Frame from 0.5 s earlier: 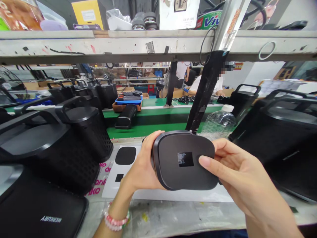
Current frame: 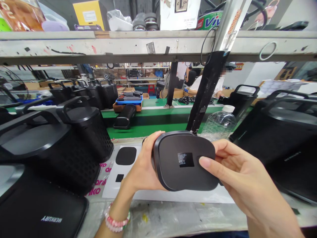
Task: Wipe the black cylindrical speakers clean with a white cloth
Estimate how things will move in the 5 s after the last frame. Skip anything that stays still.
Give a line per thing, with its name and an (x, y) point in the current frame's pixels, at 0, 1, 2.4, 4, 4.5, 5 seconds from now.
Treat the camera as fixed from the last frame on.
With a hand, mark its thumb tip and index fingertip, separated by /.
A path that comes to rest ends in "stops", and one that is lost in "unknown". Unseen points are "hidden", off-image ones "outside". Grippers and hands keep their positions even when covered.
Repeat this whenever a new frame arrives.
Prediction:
black cylindrical Merkury speaker: (172, 159) (172, 160) (154, 144) (166, 154) (170, 153) (175, 156)
white cloth: hidden hidden (198, 155) (200, 174) (199, 186) hidden
black oval base pad: (188, 162) (188, 162) (136, 125) hidden hidden hidden
left hand: (179, 190)/(161, 131) (181, 189)/(163, 133) (148, 145)/(112, 119) (140, 147)/(144, 147) (139, 145)/(143, 144) (145, 152)/(141, 137)
right hand: (200, 157)/(206, 155) (196, 155)/(204, 157) (209, 147)/(201, 151) (205, 157)/(195, 164) (203, 189)/(195, 174) unknown

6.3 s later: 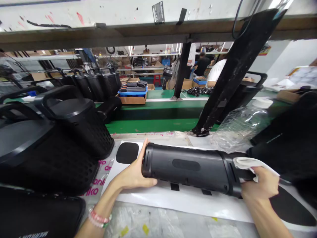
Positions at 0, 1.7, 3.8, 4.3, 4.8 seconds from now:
black cylindrical Merkury speaker: (191, 169) (189, 171) (185, 165) (183, 167) (177, 168)
white cloth: (252, 165) hidden (260, 197) hidden hidden
left hand: (156, 181)/(146, 140) (159, 188)/(153, 149) (151, 156)/(148, 143) (150, 158)/(147, 144) (150, 157)/(145, 143)

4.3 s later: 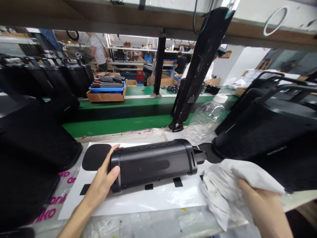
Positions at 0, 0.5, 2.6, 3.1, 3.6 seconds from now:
black cylindrical Merkury speaker: (155, 165) (150, 167) hidden (142, 161) (143, 163)
white cloth: hidden hidden hidden (206, 131) (232, 100)
clear plastic bottle with white cap: (207, 121) (207, 121) hidden (232, 94) (199, 118)

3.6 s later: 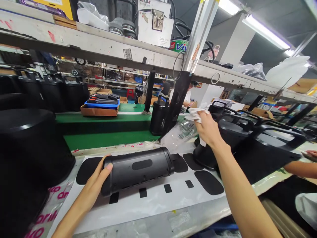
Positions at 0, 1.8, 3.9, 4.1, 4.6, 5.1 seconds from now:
white cloth: (199, 120) (155, 165) (190, 183) (168, 170) (134, 182) (147, 178)
right hand: (195, 121)/(192, 113) (165, 173)/(160, 174) (189, 181)/(185, 182) (153, 183)/(151, 185) (131, 197)/(127, 191) (133, 200)/(129, 179)

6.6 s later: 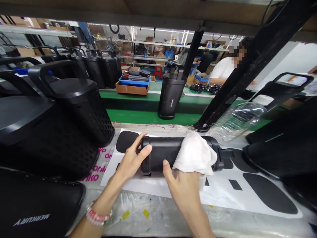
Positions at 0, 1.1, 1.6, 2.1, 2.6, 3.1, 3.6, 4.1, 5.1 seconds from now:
black cylindrical Merkury speaker: (179, 155) (182, 156) (181, 156) (180, 154) (180, 155) (179, 154) (180, 154) (180, 154) (182, 164)
white cloth: (195, 155) (239, 166) (196, 154) (195, 153) (195, 153) (195, 153) (194, 153) (195, 153) (229, 165)
left hand: (150, 144)/(148, 134) (150, 145)/(147, 133) (152, 145)/(148, 134) (152, 146)/(148, 134) (152, 146)/(149, 134) (152, 145)/(148, 134) (152, 145)/(148, 134) (152, 145)/(149, 134) (156, 181)/(153, 137)
right hand: (167, 160)/(171, 148) (217, 170)/(220, 152) (167, 159)/(169, 150) (167, 160)/(169, 153) (167, 160)/(169, 153) (166, 159)/(170, 151) (167, 160)/(169, 151) (167, 160)/(169, 150) (217, 162)/(216, 152)

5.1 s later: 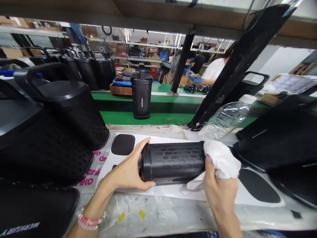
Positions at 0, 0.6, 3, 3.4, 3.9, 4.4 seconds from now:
black cylindrical Merkury speaker: (176, 163) (187, 166) (187, 169) (182, 167) (204, 179) (196, 178)
white cloth: (219, 162) (260, 168) (263, 173) (216, 165) outside (261, 108)
left hand: (151, 181)/(148, 137) (152, 179)/(153, 139) (154, 181)/(155, 144) (154, 182)/(149, 141) (156, 189)/(159, 154) (215, 180)/(184, 112)
right hand: (208, 159)/(208, 150) (225, 162)/(230, 146) (255, 173)/(249, 154) (195, 174)/(190, 152) (306, 176)/(291, 188) (289, 98)/(283, 124)

